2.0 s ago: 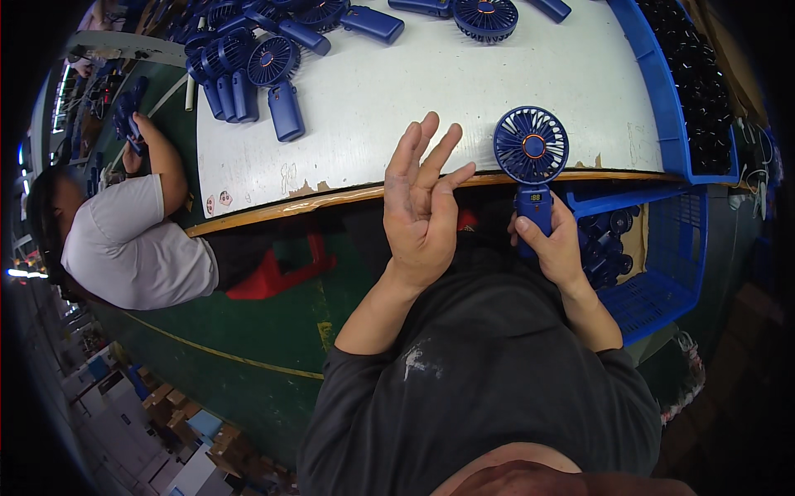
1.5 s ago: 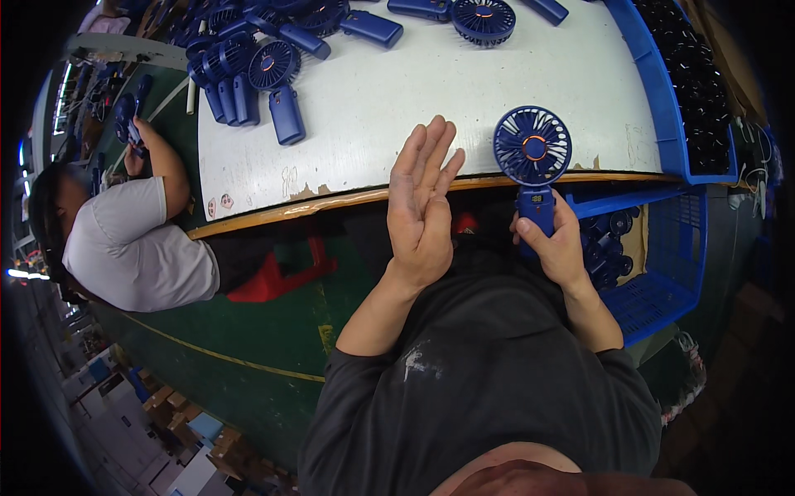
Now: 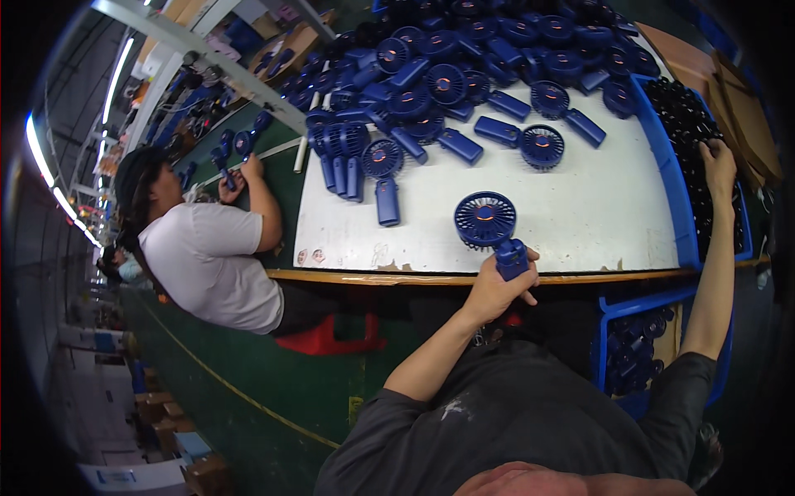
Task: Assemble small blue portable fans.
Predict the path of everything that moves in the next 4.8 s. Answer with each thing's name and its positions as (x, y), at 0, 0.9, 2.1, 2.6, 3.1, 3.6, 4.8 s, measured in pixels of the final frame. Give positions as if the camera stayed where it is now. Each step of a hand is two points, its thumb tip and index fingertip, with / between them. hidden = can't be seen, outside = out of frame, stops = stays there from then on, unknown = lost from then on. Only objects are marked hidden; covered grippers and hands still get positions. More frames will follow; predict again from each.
blue portable fan: (496, 238) (509, 239) (604, 270) (636, 299) (641, 351) hidden hidden
blue portable fan: (322, 153) (322, 153) (322, 153) (322, 153) (322, 153) (315, 148) (549, 277)
left hand: (539, 273)/(537, 257) (551, 268)/(547, 252) (564, 289)/(553, 248) (547, 307)/(549, 283) (319, 156)/(309, 165) (328, 149)/(318, 153) (537, 257)/(571, 265)
right hand: (710, 145)/(715, 147) (558, 275)/(560, 263) (589, 284)/(581, 259) (622, 321)/(613, 284) (631, 361)/(642, 357) (619, 354)/(627, 353) (531, 321)/(543, 298)

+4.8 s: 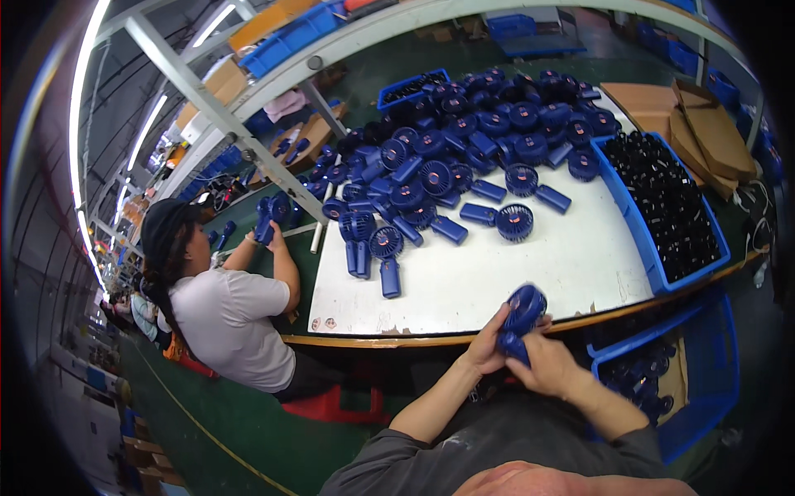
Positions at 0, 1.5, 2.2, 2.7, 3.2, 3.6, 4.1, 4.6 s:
blue portable fan: (519, 324) (461, 307) (479, 303) (485, 315) (535, 315) (579, 327) (642, 393) hidden
blue portable fan: (349, 242) (349, 242) (349, 242) (349, 242) (349, 242) (349, 242) (349, 242) (336, 253)
left hand: (508, 310)/(542, 315) (496, 338)/(497, 329) (513, 336)/(511, 321) (480, 317)/(515, 323) (528, 324)/(503, 287) (545, 367)/(551, 347) (339, 253)/(328, 256) (351, 250)/(344, 250)
right hand: (511, 366)/(520, 346) (680, 199)/(677, 187) (523, 330)/(522, 323) (503, 331)/(493, 310) (525, 337)/(521, 321) (576, 344)/(556, 320) (633, 403)/(646, 395) (615, 379)/(620, 371)

